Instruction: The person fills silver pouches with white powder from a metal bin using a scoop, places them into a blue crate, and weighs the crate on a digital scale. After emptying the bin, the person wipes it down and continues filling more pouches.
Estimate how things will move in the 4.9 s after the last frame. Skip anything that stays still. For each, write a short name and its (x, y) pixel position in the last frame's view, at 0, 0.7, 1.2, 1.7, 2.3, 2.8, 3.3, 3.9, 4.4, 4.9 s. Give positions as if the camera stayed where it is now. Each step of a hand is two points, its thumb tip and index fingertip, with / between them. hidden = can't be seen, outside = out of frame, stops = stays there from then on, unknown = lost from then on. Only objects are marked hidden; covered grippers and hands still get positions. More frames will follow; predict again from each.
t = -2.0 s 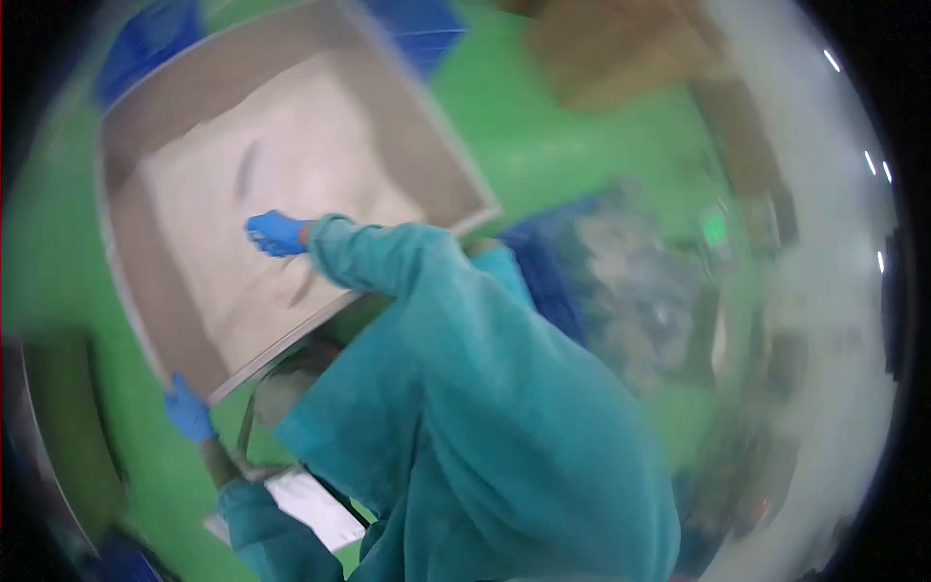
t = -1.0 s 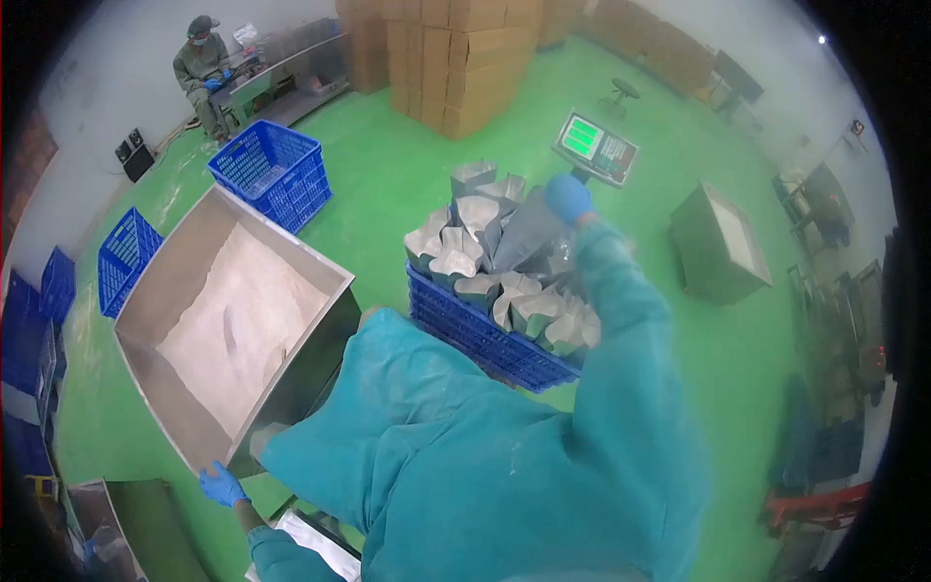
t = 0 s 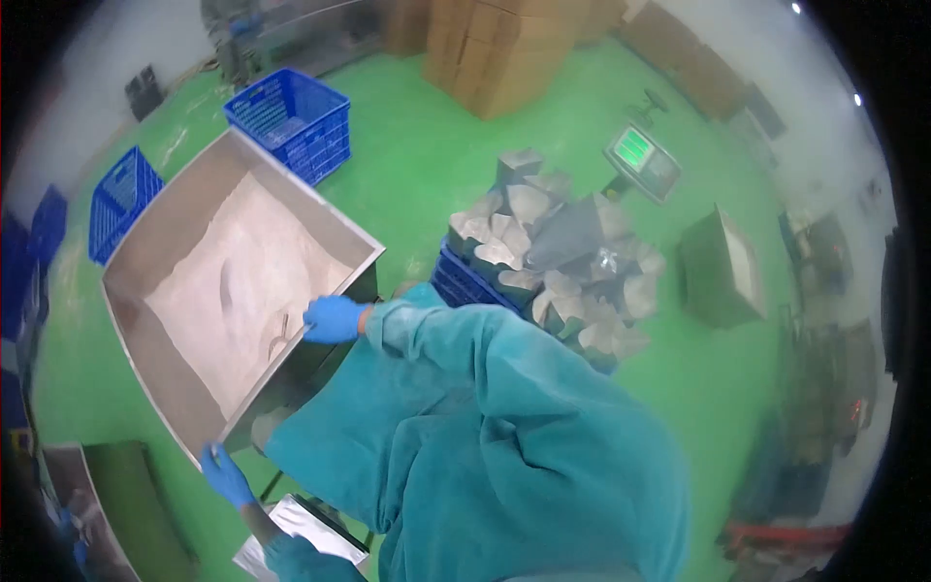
blue crate filled with silver pouches: (541, 269) (541, 269) (541, 269) (541, 269) (541, 269) (541, 269) (565, 260) (563, 264) (550, 236) (495, 160)
left hand: (218, 447)/(206, 446) (219, 402)/(213, 402) (223, 391)/(215, 393) (236, 354)/(235, 369) (460, 233)/(431, 248) (487, 175)/(475, 188) (503, 189)/(488, 194) (499, 208)/(485, 213) (489, 198)/(472, 198) (452, 146)/(446, 153)
right hand: (310, 333)/(317, 326) (351, 310)/(356, 307) (326, 222)/(329, 224) (636, 234)/(637, 234) (646, 280)/(639, 288) (658, 318)/(648, 324) (645, 314)/(642, 322) (629, 329)/(627, 334) (607, 323)/(604, 330) (566, 277)/(565, 285)

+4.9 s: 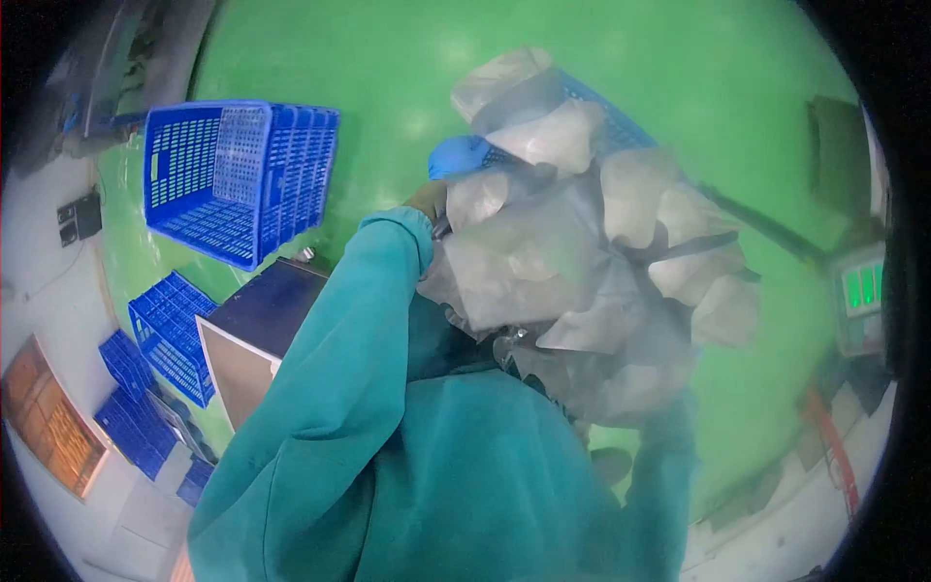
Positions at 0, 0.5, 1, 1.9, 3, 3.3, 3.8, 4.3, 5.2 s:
blue crate filled with silver pouches: (589, 233) (401, 129) (315, 121) (315, 121) (315, 121) (315, 121) (315, 121) (315, 121) (269, 160)
empty blue plastic crate: (240, 178) (240, 178) (201, 174) (84, 411) (682, 323) (669, 288) (708, 317) (713, 324) (713, 324)
left hand: (488, 144)/(481, 147) (248, 176)/(236, 168) (229, 175)/(233, 178) unknown
right hand: (676, 340)/(674, 338) (569, 194)/(570, 195) (541, 147)/(546, 141) (398, 575)/(411, 497) (714, 471)/(713, 461) (721, 463)/(715, 436) (747, 496)/(746, 483) (673, 346)/(658, 339) (394, 62)/(429, 63)

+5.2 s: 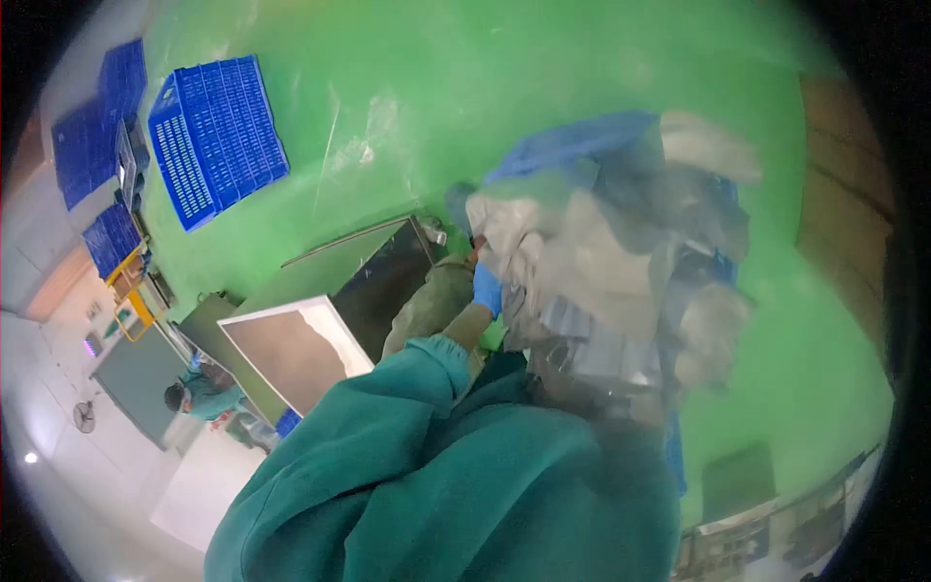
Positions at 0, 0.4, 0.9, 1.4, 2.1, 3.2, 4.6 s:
blue crate filled with silver pouches: (611, 262) (549, 180) (377, 59) outside stops
digital platform scale: (648, 558) (648, 558) (648, 558) (648, 558) (648, 558) (648, 558) (660, 522)
left hand: (502, 258)/(509, 251) (440, 211)/(449, 204) (252, 122)/(257, 121) (379, 416)/(389, 390) (355, 579)/(349, 562) (660, 570)/(672, 556) (643, 556)/(648, 549)
right hand: (685, 357)/(685, 351) (697, 269)/(701, 261) (506, 96)/(514, 84) (696, 575)/(739, 560) unknown

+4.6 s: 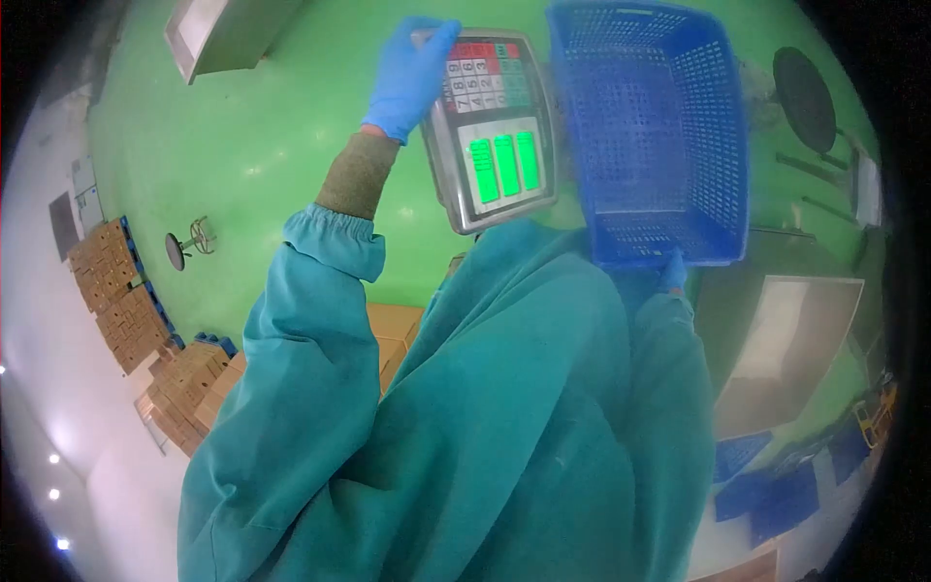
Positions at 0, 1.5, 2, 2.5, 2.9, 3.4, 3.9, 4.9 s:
empty blue plastic crate: (649, 134) (695, 90) stops
digital platform scale: (486, 128) (533, 163) (452, 217) stops
left hand: (466, 33)/(447, 32) (439, 60)/(407, 30) (99, 354)/(127, 311) unknown
right hand: (678, 250)/(665, 250) (621, 214)/(616, 201) (562, 299)/(573, 277) outside unknown

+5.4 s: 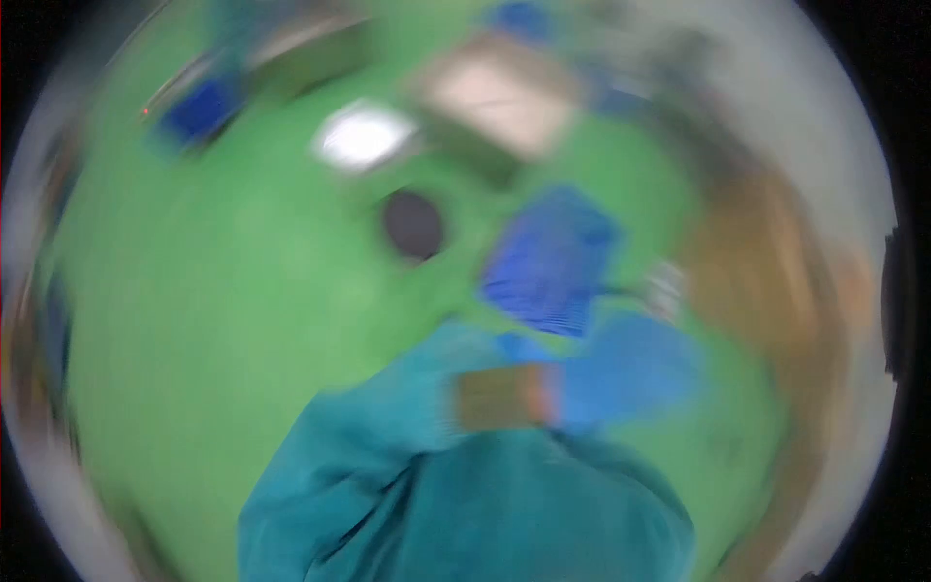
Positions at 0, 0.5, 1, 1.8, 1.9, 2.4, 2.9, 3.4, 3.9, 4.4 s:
empty blue plastic crate: (550, 262) (550, 262) (550, 262) (550, 262) (584, 267) (570, 273) (568, 274) (564, 272) (570, 254) (574, 269)
left hand: (657, 394)/(651, 389) (342, 298)/(334, 296) (297, 210)/(289, 216) (391, 177)/(379, 181) (425, 166)/(412, 169) (497, 144)/(485, 148) (462, 133)/(448, 138) (426, 125)/(416, 132) (406, 109)/(397, 116) outside/(666, 8)
right hand: (492, 347)/(494, 345) (485, 333)/(488, 346) (431, 331)/(435, 338) (525, 257)/(521, 272) (569, 229)/(560, 242) (540, 264)/(530, 276) (525, 251)/(511, 265) (543, 251)/(542, 257) (529, 182)/(525, 197) (545, 211)/(538, 220)

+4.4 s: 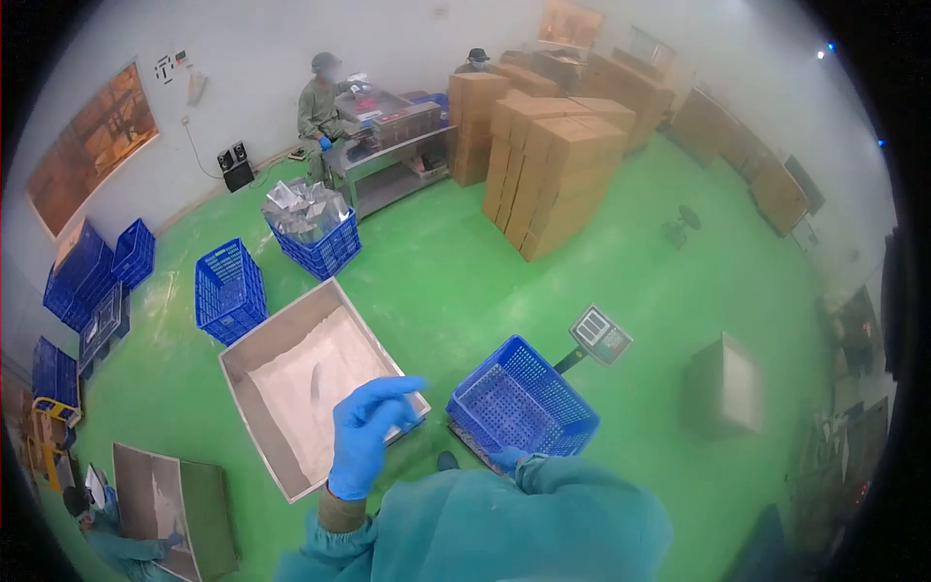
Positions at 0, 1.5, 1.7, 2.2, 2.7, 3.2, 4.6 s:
left hand: (396, 414)/(414, 408) (394, 496)/(380, 488) (390, 489)/(376, 483) (392, 484)/(380, 479) (394, 492)/(381, 486) (435, 464)/(424, 455) (384, 485)/(377, 480)
right hand: (489, 455)/(492, 459) (507, 506)/(509, 509) (500, 502)/(502, 506) (501, 461)/(504, 460) (511, 458)/(517, 458) (524, 429)/(533, 423) (488, 391)/(499, 379)

